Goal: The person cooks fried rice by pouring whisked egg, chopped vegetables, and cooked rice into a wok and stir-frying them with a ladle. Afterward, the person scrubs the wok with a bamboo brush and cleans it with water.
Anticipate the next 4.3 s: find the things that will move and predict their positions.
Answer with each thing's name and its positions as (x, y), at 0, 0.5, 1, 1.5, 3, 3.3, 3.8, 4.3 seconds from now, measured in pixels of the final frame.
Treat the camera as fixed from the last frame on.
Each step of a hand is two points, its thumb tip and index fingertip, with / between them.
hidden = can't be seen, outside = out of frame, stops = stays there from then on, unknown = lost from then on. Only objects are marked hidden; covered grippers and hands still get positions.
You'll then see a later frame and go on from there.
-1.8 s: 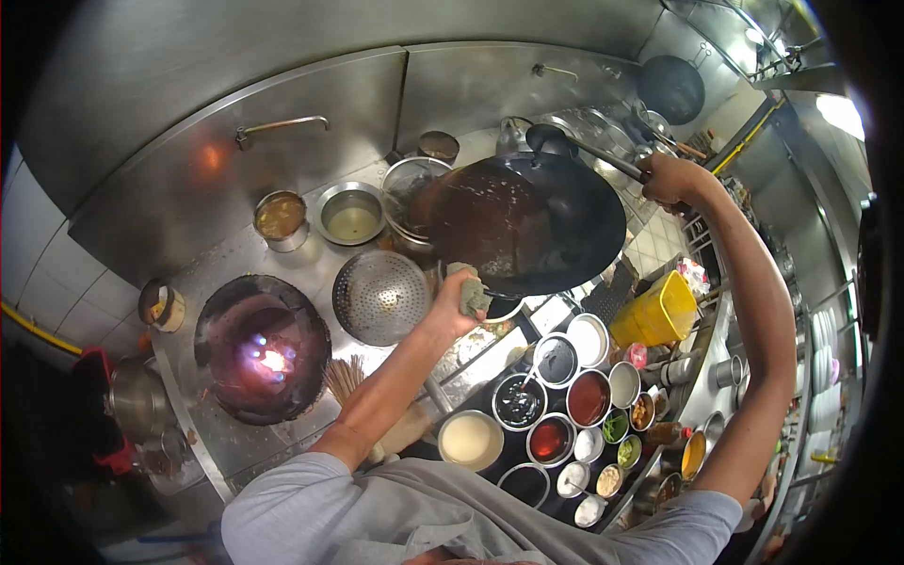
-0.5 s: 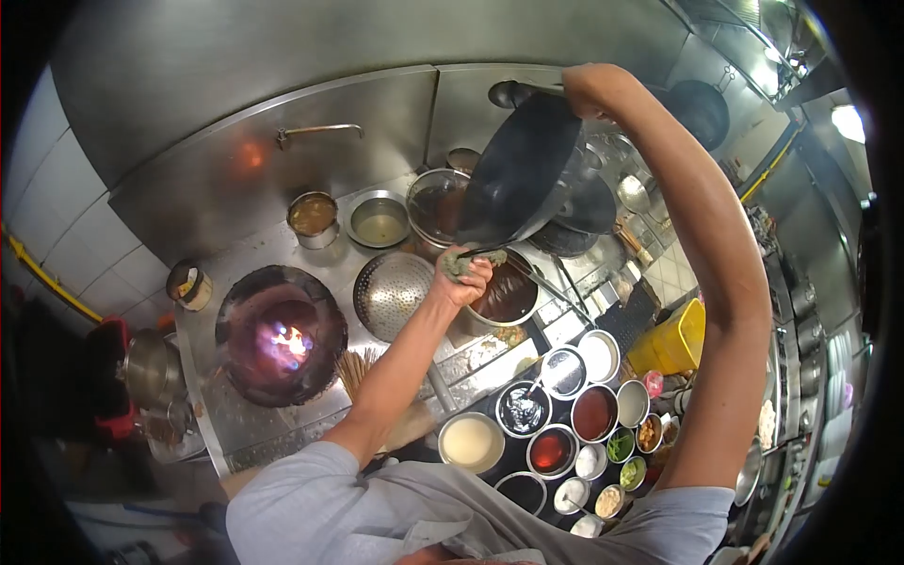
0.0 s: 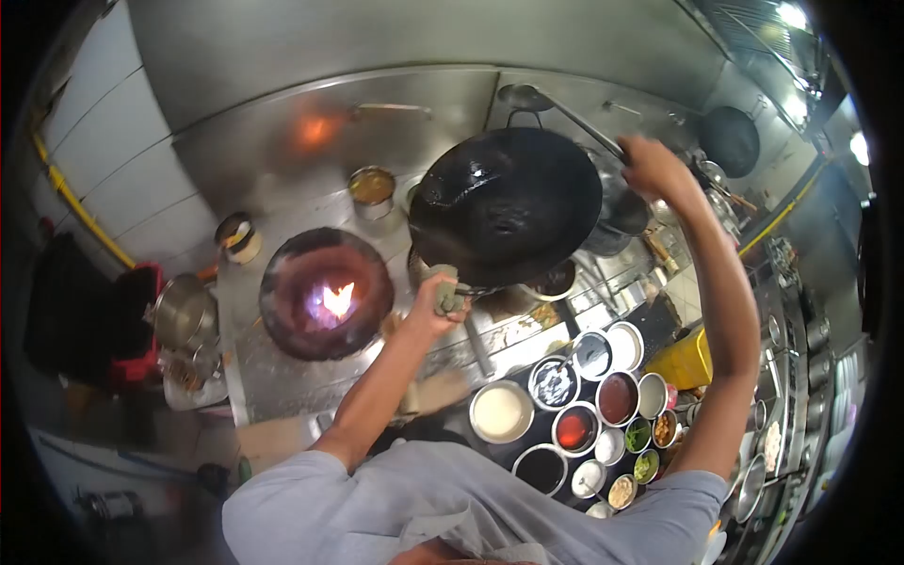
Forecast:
black wok: (504, 206) (320, 312) (314, 288) stops
long metal ladle: (565, 116) (518, 305) (551, 316) (555, 320) (390, 352) (586, 438) (697, 538) (708, 524)
green-grey cloth: (448, 292) (303, 394) (312, 362) (316, 355) (294, 413) hidden hidden hidden
left hand: (452, 278)/(460, 285) (293, 386)/(295, 390) (307, 353)/(303, 363) (314, 343)/(309, 359) (297, 424)/(278, 417) (290, 417)/(261, 410) (392, 476)/(383, 461) (359, 476)/(341, 470)
right hand: (631, 167)/(627, 156) (495, 406)/(512, 376) (539, 370)/(543, 351) (540, 380)/(546, 366) (401, 439)/(403, 409) (552, 528)/(555, 497) (657, 564)/(666, 556) (695, 538)/(696, 543)

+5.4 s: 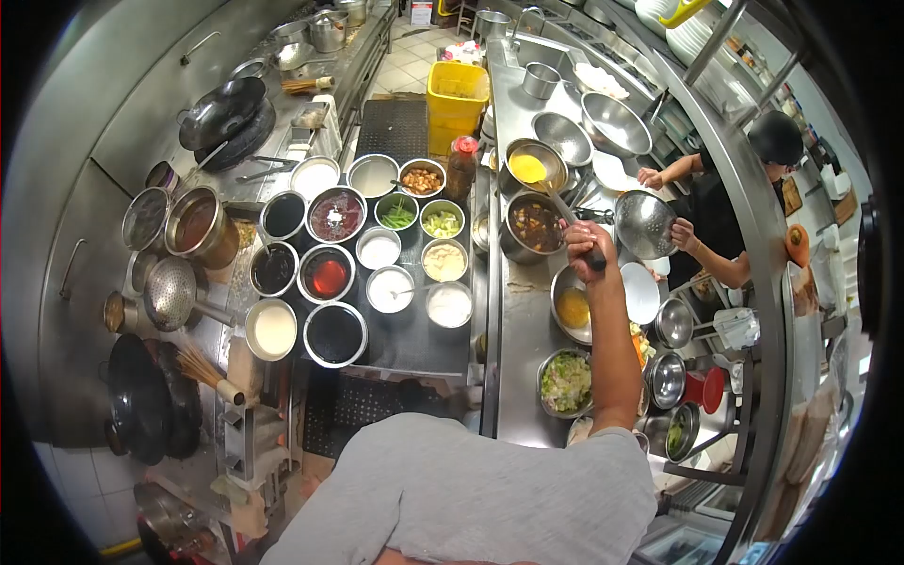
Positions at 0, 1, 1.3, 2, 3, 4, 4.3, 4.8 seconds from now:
long metal ladle: (555, 202) (552, 186) (457, 173) (144, 398) (151, 399) (152, 402) (148, 387) (148, 396)
left hand: (301, 469)/(298, 477) (273, 487)/(265, 494) (223, 490)/(215, 509) (228, 493)/(227, 495) (213, 501)/(215, 496) stops
right hand: (579, 220)/(566, 219) (581, 204)/(562, 196) (500, 214)/(493, 225) (147, 406)/(145, 418) (162, 418)/(151, 403) (165, 415)/(155, 401) (160, 410)/(149, 389) (161, 413)/(152, 396)

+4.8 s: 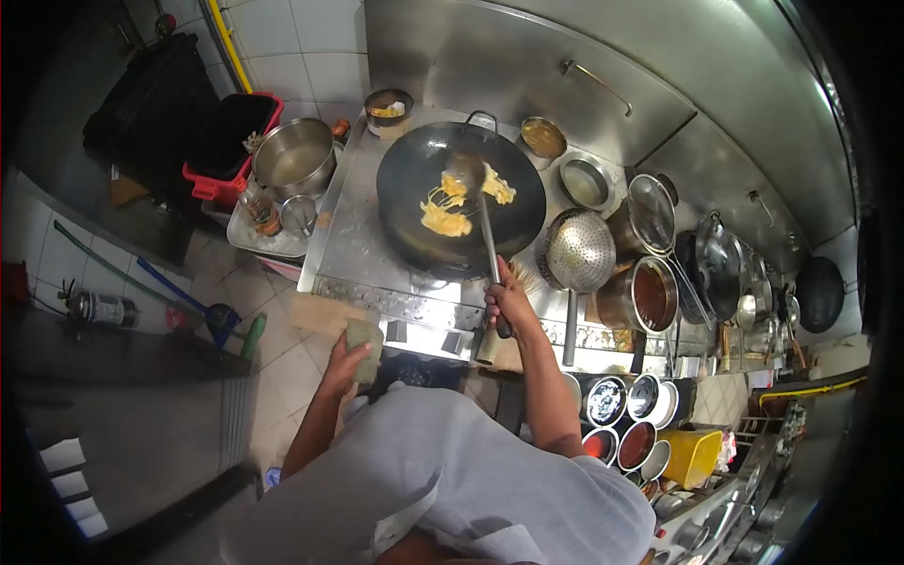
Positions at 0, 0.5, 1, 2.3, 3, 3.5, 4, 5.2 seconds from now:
black wok: (460, 195) (460, 195) (464, 193) (461, 175) (468, 195) (446, 218) (475, 213) (449, 229)
long metal ladle: (486, 233) (497, 244) (555, 303) (532, 327) stops
green-grey cloth: (363, 347) (419, 279) (443, 271) (423, 224) (427, 255) (424, 296) (444, 267) (423, 326)
steel bowl for vegetables and rice: hidden hidden hidden outside outside (554, 406) (591, 337) (493, 194)
left hand: (370, 345)/(364, 328) (410, 255)/(426, 264) (451, 252)/(455, 258) (439, 227)/(444, 236) (447, 251)/(451, 255) (421, 270)/(422, 276) (446, 250)/(448, 258) (420, 310)/(420, 308)
right hand: (489, 292)/(499, 261) (500, 329)/(515, 290) (511, 358)/(541, 339) outside outside (544, 439)/(552, 430) (587, 383)/(592, 372) (503, 225)/(506, 221)

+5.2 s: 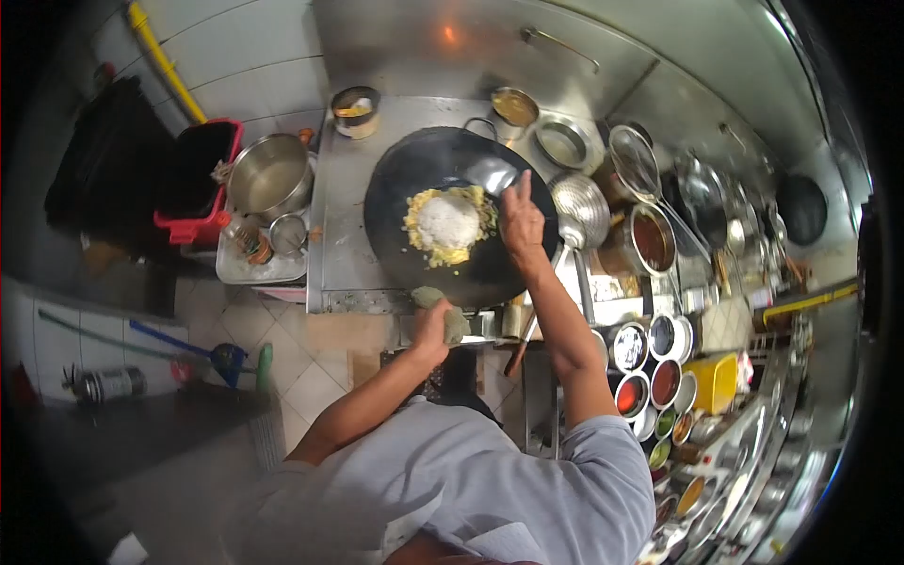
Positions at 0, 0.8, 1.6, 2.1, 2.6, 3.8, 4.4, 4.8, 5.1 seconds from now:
black wok: (452, 216) (457, 200) (471, 206) (452, 176) (453, 173) (448, 175) (463, 214) (455, 189) (445, 175)
long metal ladle: (538, 304) (538, 304) (538, 304) (564, 287) (480, 220) (487, 159) (525, 165) (492, 178) (471, 128)
green-grey cloth: (448, 318) (469, 286) (477, 296) (443, 258) (449, 256) (446, 257) (458, 302) (442, 266) (436, 250)
steel bowl for vegetables and rice: (493, 174) outside hidden hidden hidden hidden hidden hidden hidden
left hand: (447, 303)/(446, 302) (468, 262)/(477, 266) (474, 268)/(481, 277) (442, 239)/(441, 244) (445, 237)/(445, 239) (446, 244)/(449, 244) (458, 289)/(458, 286) (447, 259)/(447, 256) (436, 238)/(441, 246)
right hand: (509, 202)/(511, 198) outside (552, 400)/(548, 395) (532, 341)/(535, 347) (531, 255)/(518, 247) (513, 103)/(518, 117) (565, 85)/(568, 109) (529, 118)/(535, 140) (487, 75)/(495, 93)

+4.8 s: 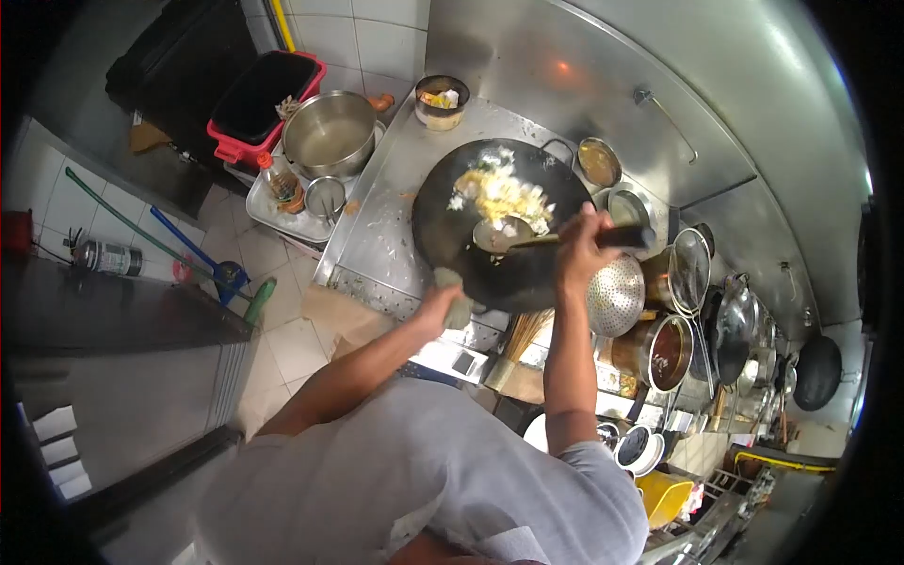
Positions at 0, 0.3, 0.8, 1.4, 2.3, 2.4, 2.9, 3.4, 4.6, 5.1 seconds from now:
black wok: (503, 226) (501, 205) stops
long metal ladle: (541, 240) (542, 174) (568, 197) (545, 191) (591, 233) (586, 237) (599, 282) (545, 187) (553, 206) (567, 225)
green-grey cloth: (455, 301) (458, 278) (373, 321) stops
plastic bottle with red cap: (281, 185) (281, 185) (281, 185) (279, 182) (350, 204) (388, 222) (450, 245) (372, 216) (276, 189) (276, 189)
left hand: (462, 296)/(465, 293) (463, 268)/(466, 276) (350, 281)/(322, 267) (294, 181)/(270, 176) (351, 191)/(343, 163) (401, 205)/(398, 195) (487, 223)/(477, 227) (390, 221)/(369, 195) (306, 234)/(278, 223) (374, 313)/(364, 298)
right hand: (605, 204)/(600, 231) (582, 135)/(581, 159) (623, 158)/(626, 176) (604, 184)/(600, 205) (626, 210)/(623, 235) (605, 221)/(604, 246) (628, 270)/(621, 292) (592, 163)/(591, 179) (605, 164)/(601, 186) (599, 192)/(598, 216)

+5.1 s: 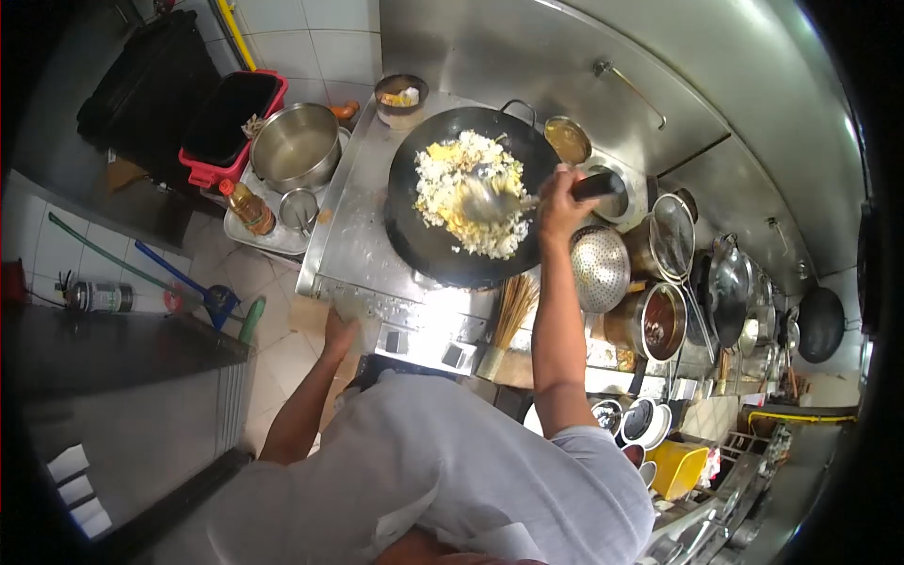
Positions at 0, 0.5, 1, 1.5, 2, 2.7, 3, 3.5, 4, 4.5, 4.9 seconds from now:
black wok: (475, 196) (481, 192) (476, 198) (465, 247) (478, 217) (496, 215) stops
long metal ladle: (524, 202) (581, 190) (506, 215) (551, 218) (526, 267) (517, 292) stops
green-grey cloth: (359, 322) (439, 279) (436, 273) (426, 356) (430, 296) (360, 330) (383, 359) stops
left hand: (357, 317)/(346, 304) (435, 251)/(443, 266) (440, 268)/(442, 268) (432, 334)/(434, 326) (435, 285)/(437, 285) (367, 328)/(342, 311) (282, 217)/(276, 156) unknown
right hand: (559, 166)/(561, 191) (620, 151)/(617, 175) (556, 177)/(562, 198) (631, 167)/(629, 197) (596, 275)/(584, 288) (514, 356)/(502, 351) unknown

